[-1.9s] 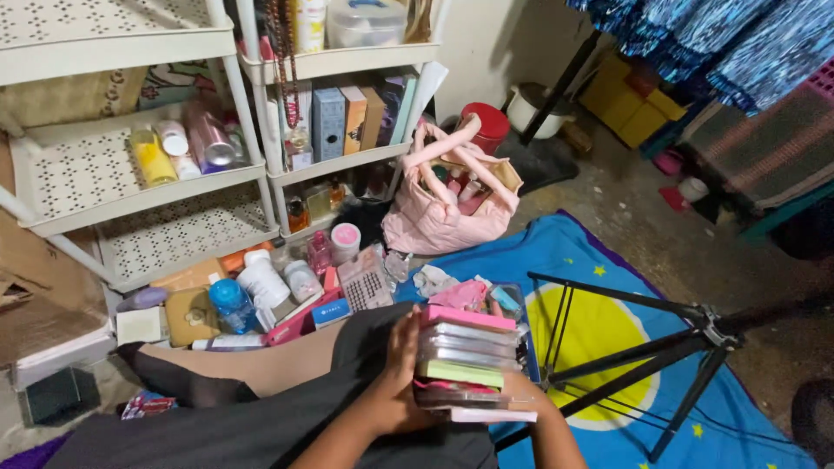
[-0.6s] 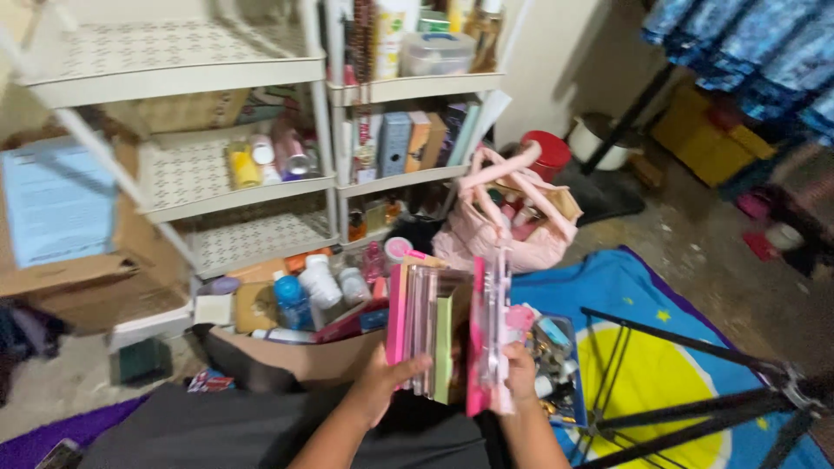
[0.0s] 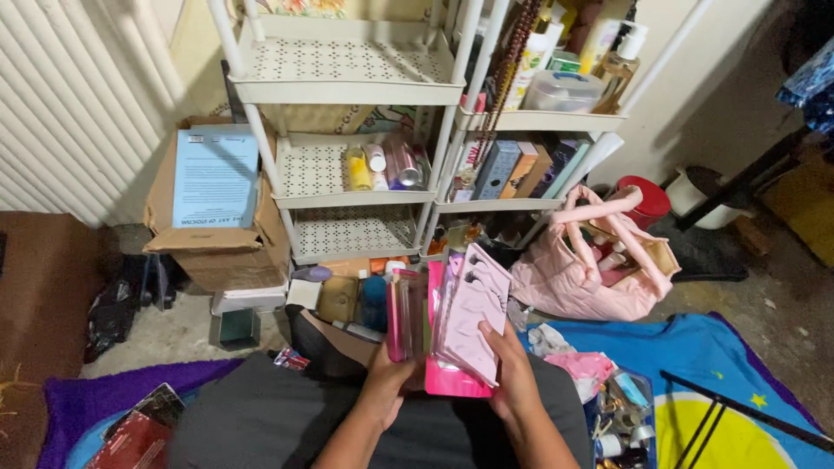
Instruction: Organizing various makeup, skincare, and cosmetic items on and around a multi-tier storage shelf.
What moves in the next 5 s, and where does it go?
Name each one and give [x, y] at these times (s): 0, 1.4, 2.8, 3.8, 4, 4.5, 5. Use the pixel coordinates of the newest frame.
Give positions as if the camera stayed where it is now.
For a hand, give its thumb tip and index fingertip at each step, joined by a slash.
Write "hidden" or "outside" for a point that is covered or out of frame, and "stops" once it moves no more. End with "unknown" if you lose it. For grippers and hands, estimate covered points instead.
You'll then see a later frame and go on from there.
stack of flat pink, green and clear cosmetic packs: [405, 317] [351, 297] [326, 152] [293, 154] [288, 154] [290, 150] [277, 153]
pale pink false eyelash tray: [474, 314] [416, 274] hidden hidden hidden hidden hidden
left hand: [421, 357]/[417, 332] [337, 318]/[300, 287] [287, 232]/[265, 197] [290, 241]/[280, 212] stops
right hand: [485, 326]/[478, 307] [403, 280]/[406, 277] [308, 166]/[361, 146] [301, 182]/[319, 134] [295, 183]/[301, 145] [298, 177]/[302, 148] [306, 181]/[313, 147]

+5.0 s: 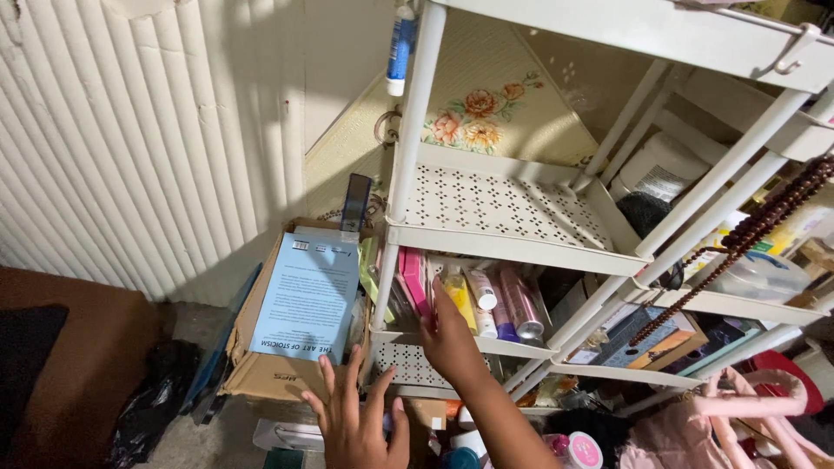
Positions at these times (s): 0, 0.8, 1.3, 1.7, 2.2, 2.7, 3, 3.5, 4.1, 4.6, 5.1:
pale pink false eyelash tray: hidden outside outside [509, 457] [428, 422] [402, 401] [419, 403] [423, 412] [419, 406] [423, 409] [414, 412]
hot pink pouch: hidden outside outside [561, 435] [511, 442] [481, 292] [447, 285] [429, 282] stops
purple eyelash pack: hidden hidden hidden hidden [478, 426] [437, 409] hidden hidden hidden hidden hidden
yellow bottle with clear cap: [457, 297] [457, 297] [457, 297] [457, 297] [457, 297] [457, 297] [457, 297] [457, 297] [457, 290] [462, 280] [479, 336]
left hand: [393, 405]/[392, 368] [455, 467]/[452, 418] [476, 468]/[458, 419] [475, 451]/[463, 439] [418, 432]/[418, 412] [390, 434]/[376, 398] [396, 431]/[387, 409] [407, 433]/[399, 415] [398, 435]/[400, 406] [397, 442]/[401, 409] [386, 448]/[393, 404]
right hand: [424, 320]/[437, 280] outside/[539, 450] outside/[558, 438] [524, 452]/[517, 434] [512, 457]/[500, 425] [481, 303]/[487, 296] [451, 293]/[459, 281] [443, 316]/[445, 279] [453, 307]/[470, 279] [452, 303]/[465, 285] [473, 356]/[482, 326]

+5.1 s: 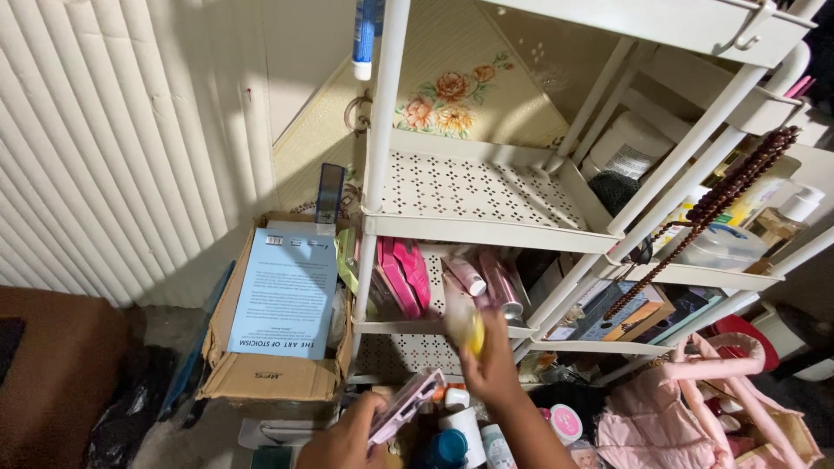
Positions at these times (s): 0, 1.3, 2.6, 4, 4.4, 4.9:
pale pink false eyelash tray: [404, 406] [428, 388] [402, 377] [401, 370] [404, 367] [454, 406]
yellow bottle with clear cap: [465, 326] [459, 389] stops
bunch of pink and white cosmetic tubes: [467, 279] [467, 279] [468, 283] [436, 424] stops
small clear bottle with magenta cap: hidden [516, 286] [516, 286] [449, 287] [462, 273] hidden
left hand: [378, 445]/[382, 400] [427, 419]/[406, 394] [403, 407]/[380, 387] [394, 415]/[404, 379] [404, 415]/[415, 374] [450, 426]/[420, 375]
right hand: [461, 345]/[467, 314] [494, 365]/[510, 348] [456, 316]/[463, 286] [458, 310]/[461, 286] [463, 310]/[460, 293] [471, 433]/[477, 393]

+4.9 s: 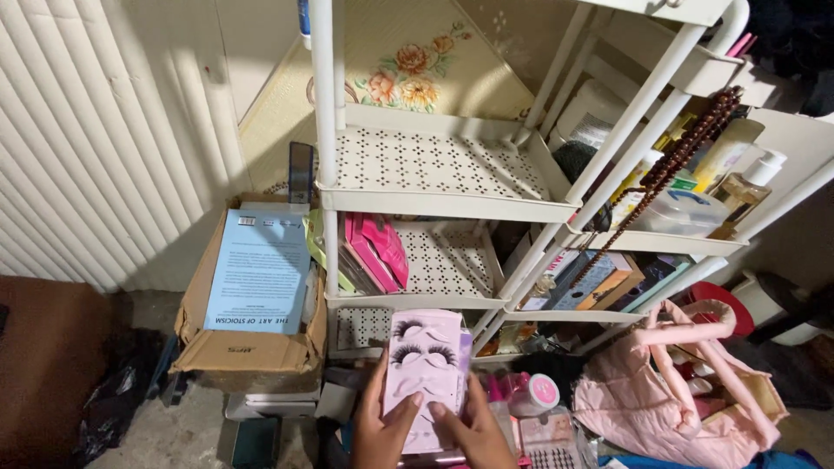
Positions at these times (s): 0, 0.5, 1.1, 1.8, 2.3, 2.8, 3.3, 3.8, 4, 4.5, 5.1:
pale pink false eyelash tray: [424, 378] [417, 371] [387, 417] [370, 441] stops
purple eyelash pack: [464, 358] [466, 384] [476, 289] [409, 250] [402, 245] stops
left hand: [417, 396]/[389, 349] [398, 381]/[389, 352] [394, 385]/[382, 343] [351, 326]/[306, 283] [357, 277]/[325, 237] [352, 279]/[318, 238] [359, 350]/[306, 302] [362, 384]/[343, 340] [361, 384]/[347, 337] [360, 385]/[349, 339] [386, 387]/[377, 341]
right hand: [440, 402]/[448, 365] [477, 396]/[464, 378] [486, 330]/[490, 313] [398, 266]/[409, 242] [395, 269]/[400, 238] [395, 272]/[395, 242] [392, 273]/[399, 234] [393, 273]/[408, 231] [398, 269]/[405, 231] [392, 271]/[411, 234] [425, 373]/[441, 334]

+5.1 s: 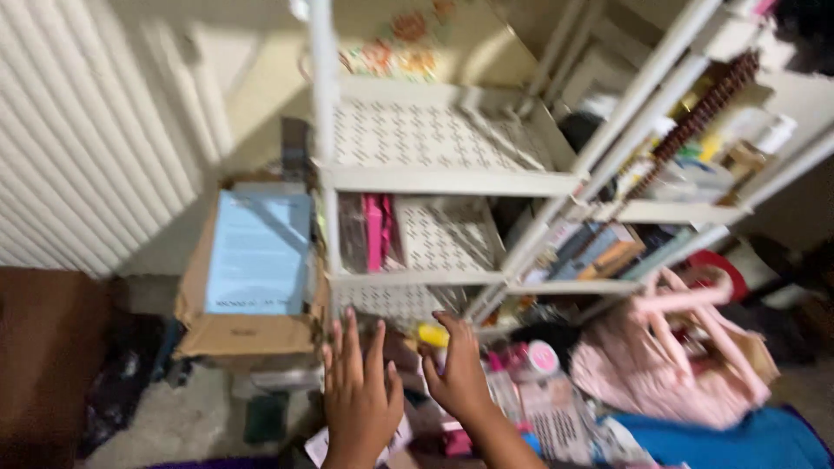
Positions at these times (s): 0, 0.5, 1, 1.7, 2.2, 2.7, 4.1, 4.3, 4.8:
tall pastel jar with pink-topped lid: [537, 361] [539, 362] [576, 361] [447, 366] [453, 265] [408, 232] [410, 211] stops
left hand: [390, 367]/[380, 322] [457, 436]/[454, 385] [457, 437]/[452, 385] [451, 412]/[414, 370] [415, 383]/[386, 325] [396, 376]/[367, 325] [386, 372]/[355, 326] [393, 383]/[371, 335] [420, 409]/[409, 418]
right hand: [428, 351]/[443, 313] [536, 375]/[558, 344] [553, 361]/[590, 341] [475, 381]/[480, 354] [439, 285]/[470, 256] [400, 249]/[426, 213] [436, 338]/[447, 287] [466, 385]/[469, 339] [501, 395]/[513, 359]

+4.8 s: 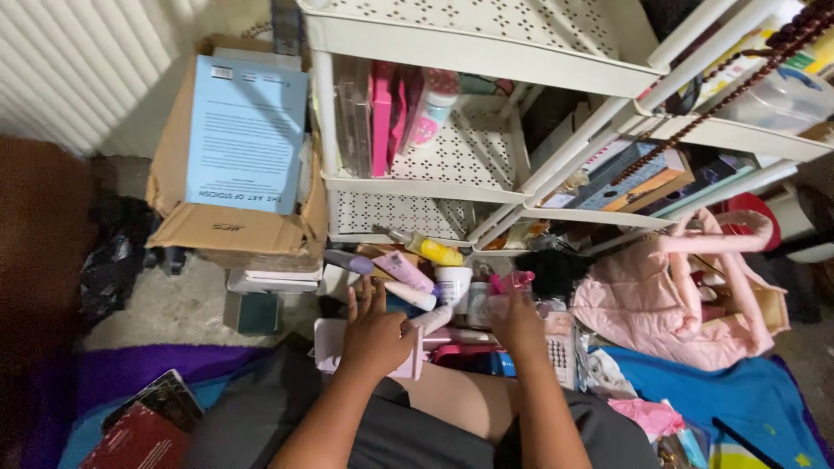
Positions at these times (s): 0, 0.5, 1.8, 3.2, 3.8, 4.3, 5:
short pastel jar with pink-topped lid: [480, 302] [474, 303] [442, 295] [415, 147] stops
left hand: [411, 327]/[399, 334] [429, 330]/[425, 297] [449, 331]/[423, 281] [393, 273]/[364, 219] [401, 292]/[380, 245] [419, 327]/[418, 286] [392, 286]/[380, 243]
right hand: [493, 321]/[510, 288] [477, 310]/[478, 280] [431, 322]/[460, 273] [410, 173]/[439, 136] [455, 268]/[477, 220] [491, 306]/[506, 301] [444, 299]/[467, 271]

